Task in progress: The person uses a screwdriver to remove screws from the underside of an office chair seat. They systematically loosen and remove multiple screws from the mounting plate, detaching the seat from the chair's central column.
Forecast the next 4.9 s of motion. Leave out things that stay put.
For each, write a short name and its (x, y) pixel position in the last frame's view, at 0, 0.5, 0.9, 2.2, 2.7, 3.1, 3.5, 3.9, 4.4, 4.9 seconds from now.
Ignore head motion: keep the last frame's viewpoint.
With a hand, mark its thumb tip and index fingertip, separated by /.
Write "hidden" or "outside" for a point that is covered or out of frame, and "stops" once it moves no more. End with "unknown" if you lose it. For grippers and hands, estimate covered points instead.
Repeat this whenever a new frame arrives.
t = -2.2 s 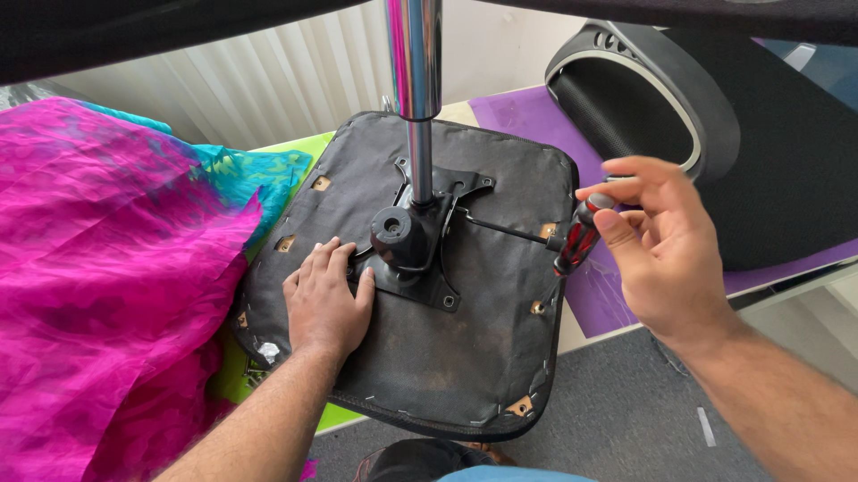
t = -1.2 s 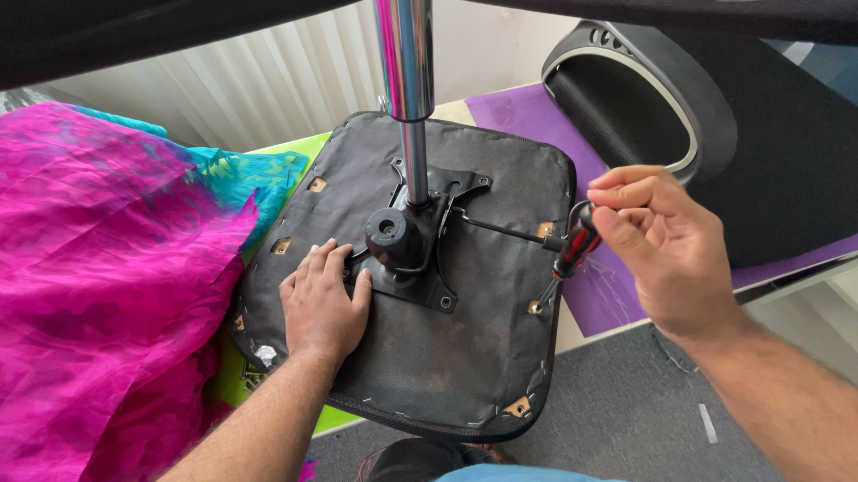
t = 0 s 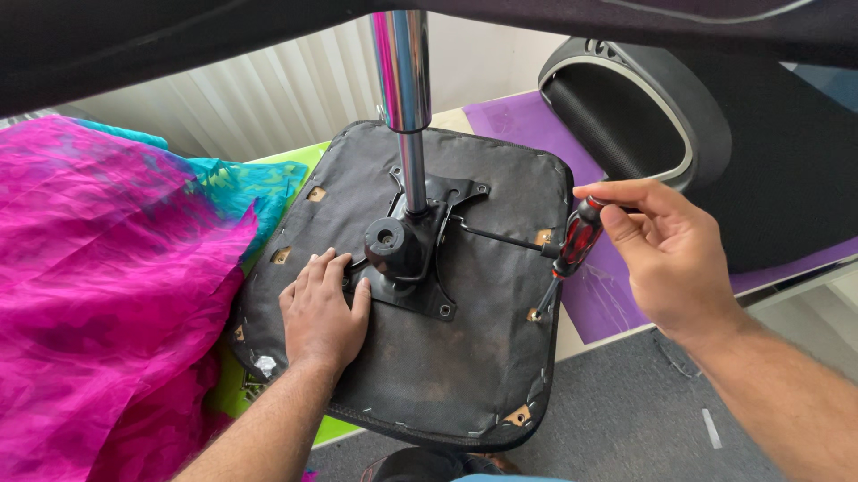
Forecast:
red and black screwdriver: (574, 249) (569, 253) (575, 268) (587, 263) (573, 256) (566, 263) (563, 268) (561, 260) (562, 262) (560, 255)
right hand: (601, 216)/(586, 200) (586, 229)/(581, 197) (592, 242)/(589, 223) (622, 231)/(614, 220) (604, 231)/(586, 212) (579, 244)/(574, 216) (571, 253)/(572, 232) (581, 238)/(571, 206) (567, 235)/(567, 223) (588, 227)/(571, 209)

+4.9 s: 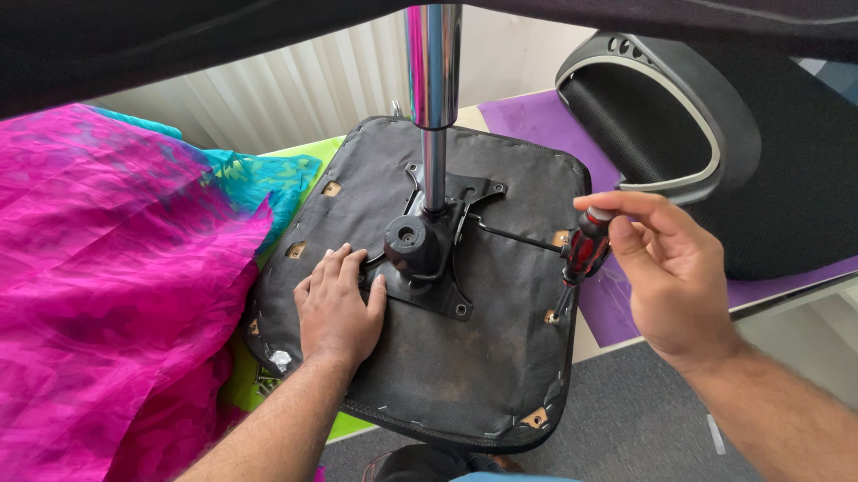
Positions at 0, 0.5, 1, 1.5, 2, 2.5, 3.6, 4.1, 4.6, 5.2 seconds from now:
red and black screwdriver: (582, 254) (591, 255) (595, 261) (601, 263) (599, 252) (603, 252) (591, 266) (591, 255) (584, 255) (592, 253)
right hand: (612, 226)/(593, 208) (606, 228)/(609, 211) (601, 236)/(623, 219) (627, 236)/(634, 217) (636, 226)/(617, 201) (630, 230)/(621, 199) (608, 244)/(612, 230) (627, 232)/(611, 214) (606, 236)/(597, 208) (614, 232)/(606, 209)

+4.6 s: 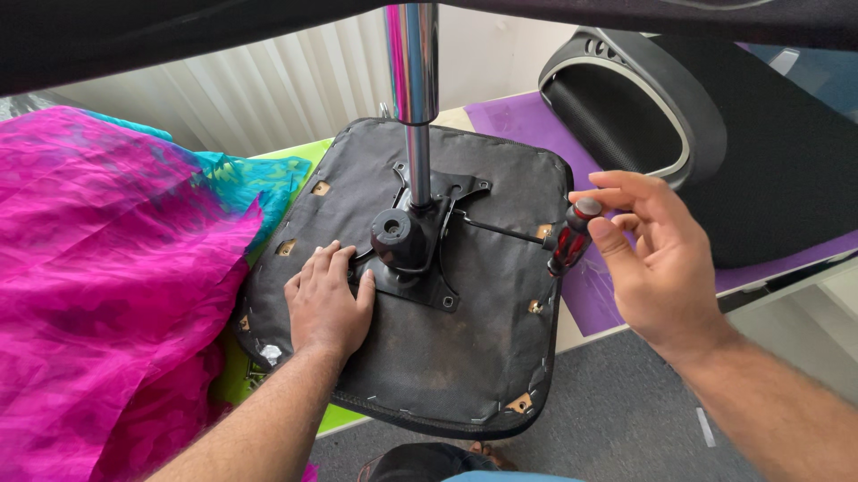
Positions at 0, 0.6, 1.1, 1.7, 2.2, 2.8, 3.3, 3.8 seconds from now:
red and black screwdriver: (567, 246) (574, 244) (577, 249) (581, 252) (584, 255) (582, 255) stops
right hand: (587, 228)/(579, 201) (595, 224)/(587, 202) (598, 227)/(599, 206) (603, 231)/(604, 210) (604, 227)/(608, 213) (599, 232)/(604, 216) (598, 233)/(610, 220) (607, 234)/(599, 218)

